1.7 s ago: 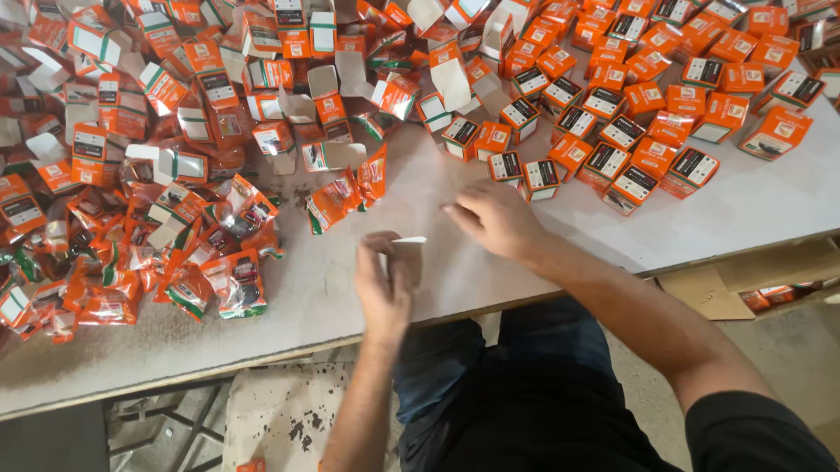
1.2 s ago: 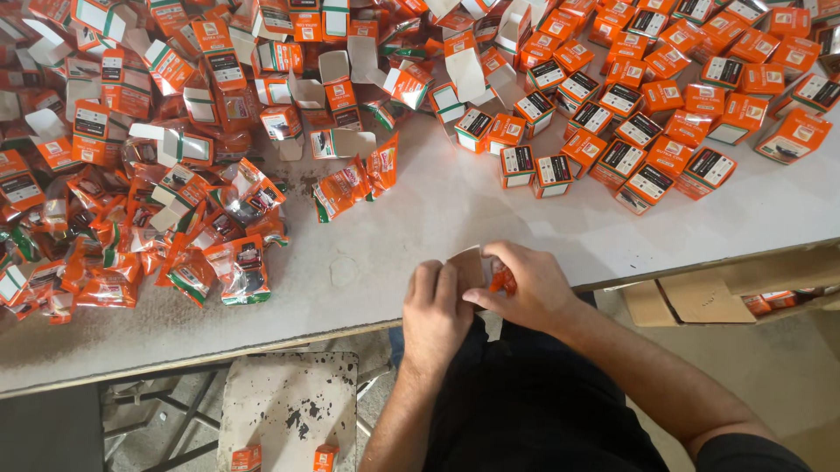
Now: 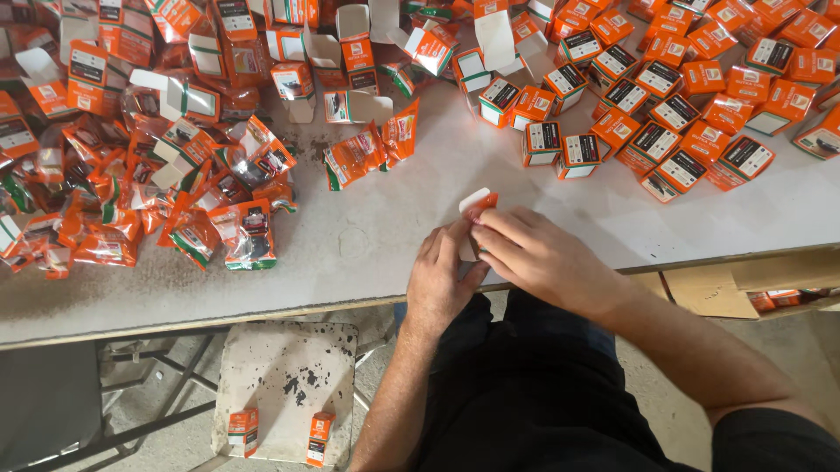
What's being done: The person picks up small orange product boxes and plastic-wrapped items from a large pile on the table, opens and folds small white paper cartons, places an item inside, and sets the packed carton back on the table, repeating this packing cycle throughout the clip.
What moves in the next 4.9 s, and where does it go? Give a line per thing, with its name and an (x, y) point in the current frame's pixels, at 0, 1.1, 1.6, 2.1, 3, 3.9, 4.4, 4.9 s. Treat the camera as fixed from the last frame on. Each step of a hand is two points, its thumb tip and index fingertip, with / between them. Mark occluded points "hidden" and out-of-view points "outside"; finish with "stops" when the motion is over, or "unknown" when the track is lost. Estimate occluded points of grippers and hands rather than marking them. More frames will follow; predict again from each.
orange and white carton: (475, 223) (482, 235) (478, 230) (480, 237) (483, 252) (532, 165) stops
orange and white carton: (356, 106) (356, 106) (356, 106) (356, 106) (356, 106) (317, 174) (478, 257) (480, 254)
orange plastic pouch: (483, 210) (486, 234) (484, 233) hidden hidden hidden hidden hidden
orange plastic pouch: (399, 132) (399, 132) (399, 132) (399, 132) (399, 132) (415, 215) (525, 261) hidden
left hand: (487, 263)/(468, 213) (485, 266)/(473, 240) (472, 261)/(476, 242) (483, 257)/(461, 243) (471, 272)/(478, 258) (354, 186)/(294, 151) (477, 283)/(473, 249) (485, 289)/(467, 259)
right hand: (495, 259)/(481, 231) (486, 236)/(493, 216) (497, 251)/(487, 214) (489, 242)/(492, 198) (492, 265)/(481, 244) (418, 228)/(427, 218) (498, 262)/(497, 224) (490, 231)/(496, 219)

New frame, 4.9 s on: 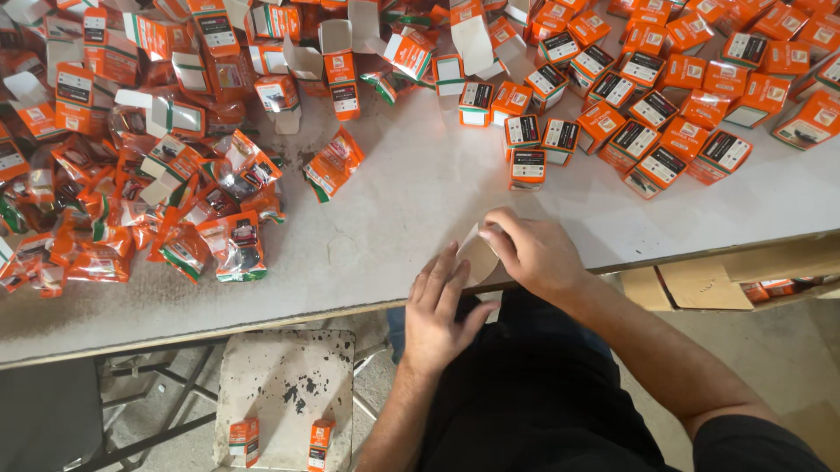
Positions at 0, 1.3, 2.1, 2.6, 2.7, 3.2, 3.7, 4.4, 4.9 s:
orange and white carton: (478, 258) (472, 240) (476, 236) (476, 246) (480, 248) (478, 252) (586, 185) (600, 165) (600, 165)
orange and white carton: (341, 79) (341, 79) (341, 79) (341, 79) (341, 79) (341, 79) (341, 79) (337, 52) (334, 154)
orange plastic pouch: (333, 164) (333, 164) (333, 164) (333, 164) (333, 164) (333, 164) (332, 155) (503, 215) (498, 231)
left hand: (485, 293)/(465, 264) (484, 278)/(472, 236) (474, 270)/(470, 247) (481, 271)/(469, 253) (480, 273)/(470, 253) (481, 267)/(453, 252) (358, 186)/(333, 148) (355, 73)/(333, 41) (341, 162)/(325, 105)
right hand: (487, 234)/(493, 222) (482, 252)/(480, 230) (512, 242)/(501, 211) (488, 250)/(484, 229) (489, 255)/(479, 238) (483, 269)/(474, 252) (593, 217)/(585, 194) (470, 257)/(488, 234) (494, 262)/(471, 231)

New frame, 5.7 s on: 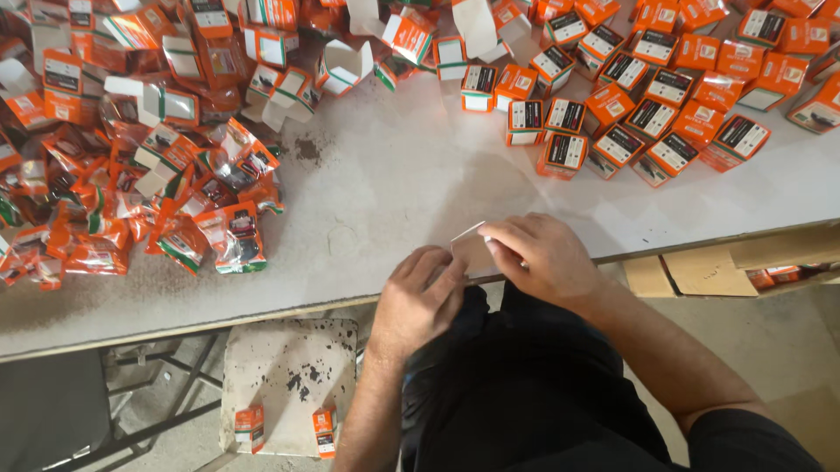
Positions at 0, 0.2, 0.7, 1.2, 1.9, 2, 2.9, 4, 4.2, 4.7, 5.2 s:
orange and white carton: (474, 250) (473, 247) (469, 241) (467, 230) (474, 228) (475, 229) (480, 239) (491, 241) (562, 171) (566, 166) (566, 166)
orange and white carton: (450, 56) (450, 56) (450, 56) (450, 56) (450, 56) (450, 56) (450, 56) (450, 56) (450, 56) (450, 56) (418, 92)
orange plastic pouch: (501, 250) (500, 257) (500, 248) (499, 237) (478, 240) (479, 238) hidden hidden hidden hidden hidden
orange plastic pouch: (391, 69) (391, 69) (391, 69) (391, 69) (391, 69) (391, 69) (391, 69) (391, 69) (386, 74) (472, 228) (490, 234)
left hand: (462, 288)/(466, 259) (445, 278)/(458, 251) (476, 267)/(453, 244) (477, 260)/(468, 207) (484, 259)/(469, 222) (482, 261)/(467, 226) (484, 264)/(476, 247) (464, 263)/(476, 239) (405, 126)/(401, 83) (455, 244)/(463, 235) (417, 123)/(413, 97)
right hand: (492, 246)/(484, 229) (494, 239)/(485, 229) (484, 228)/(492, 215) (515, 253)/(501, 233) (489, 233)/(478, 220) (489, 251)/(486, 229) (489, 245)/(481, 232) (504, 265)/(501, 252) (565, 195)/(568, 172) (459, 241)/(463, 187) (478, 244)/(473, 232)

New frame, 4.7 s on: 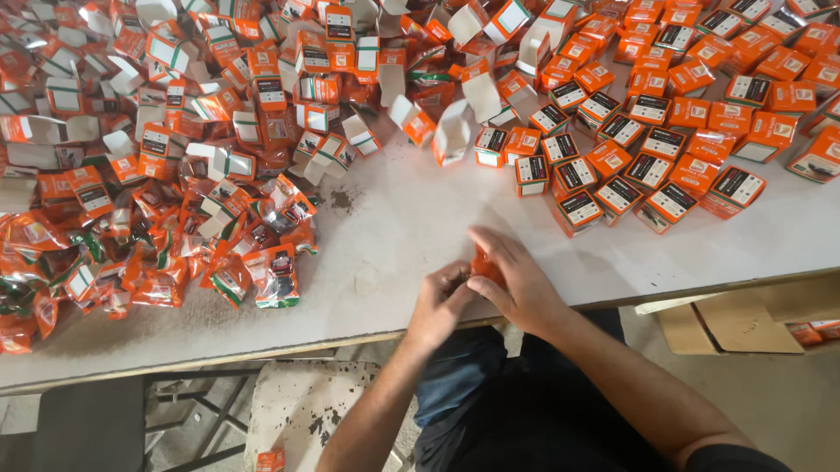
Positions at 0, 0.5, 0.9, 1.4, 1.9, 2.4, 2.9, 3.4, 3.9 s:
orange and white carton: (453, 131) (433, 146) (486, 289) (481, 282) (471, 273) (462, 270) (466, 266) (462, 268) (464, 284)
orange plastic pouch: (484, 267) (501, 273) (514, 277) (516, 281) (519, 285) (483, 280) (484, 272) (490, 279) hidden
left hand: (471, 283)/(479, 275) (436, 174)/(432, 151) (476, 317)/(475, 287) (494, 302)/(474, 283) (493, 295)/(472, 262) (495, 296)/(476, 254) (493, 299)/(473, 266) (493, 295)/(485, 273) (491, 304)/(472, 287)
right hand: (471, 279)/(475, 229) (493, 284)/(488, 273) (494, 277)/(505, 259) (498, 262)/(507, 247) (511, 307)/(514, 262) (498, 283)/(486, 277) (488, 288)/(490, 260) (503, 296)/(494, 264) (508, 301)/(487, 281)

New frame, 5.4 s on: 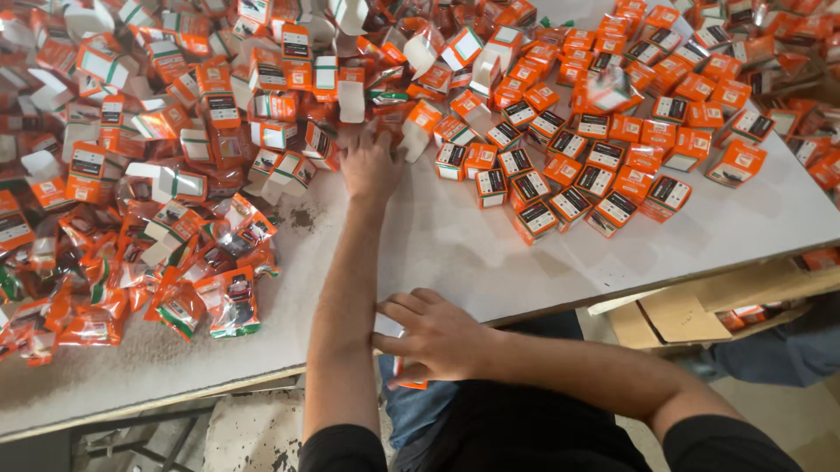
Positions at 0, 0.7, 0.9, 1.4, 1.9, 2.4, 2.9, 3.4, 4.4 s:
orange and white carton: (400, 349) (439, 220) (432, 218) (413, 259) (455, 284) (465, 302) (471, 299) (334, 417) hidden
orange and white carton: hidden hidden (364, 166) (364, 166) (364, 166) (364, 166) (364, 166) (364, 166) (457, 217)
orange plastic pouch: (385, 128) (450, 217) (480, 256) (474, 300) (486, 295) (505, 287) (508, 282) (520, 278) (507, 264)
left hand: (410, 149)/(391, 129) (381, 89)/(363, 60) (460, 264)/(464, 237) (402, 264)/(403, 242) (446, 303)/(437, 299) (448, 300)/(438, 302) (481, 320)/(461, 286) (361, 403)/(350, 407) (422, 249)/(425, 236)
right hand: (404, 384)/(389, 343) (433, 247)/(437, 213) (455, 275)/(480, 213) (461, 338)/(470, 295) (458, 307)/(464, 282) (483, 285)/(483, 276) (488, 276)/(488, 267) (502, 279)/(504, 270) (486, 266)/(483, 239)

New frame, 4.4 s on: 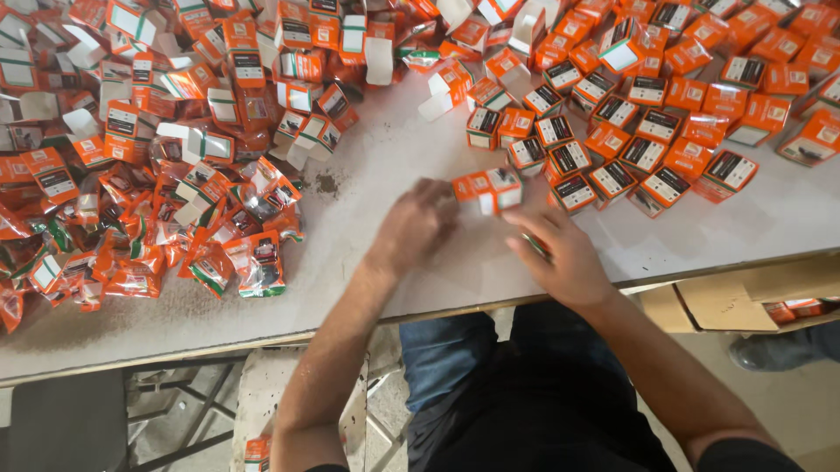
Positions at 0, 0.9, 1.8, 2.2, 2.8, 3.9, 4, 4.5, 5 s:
orange and white carton: (486, 190) (481, 236) (464, 257) (467, 254) (464, 255) (477, 275) (478, 274) (481, 271) hidden
orange plastic pouch: (535, 244) (511, 228) (495, 259) (473, 257) (467, 264) hidden hidden hidden hidden
orange plastic pouch: (256, 264) (256, 264) (256, 264) (256, 264) (256, 264) (256, 264) (256, 264) (256, 264) (404, 251)
left hand: (447, 222)/(450, 209) (453, 263)/(471, 234) (479, 279)/(456, 242) (478, 280)/(463, 255) (472, 285)/(452, 260) (476, 293)/(455, 279) (480, 293)/(451, 276) (452, 295)/(447, 285) (406, 274)/(398, 250)
right hand: (512, 244)/(511, 216) (492, 226)/(494, 213) (504, 285)/(499, 251) (485, 273)/(482, 245) (478, 282)/(468, 251) (484, 298)/(473, 268) (481, 291)/(472, 267) (496, 288)/(484, 275) (467, 283)/(457, 239)

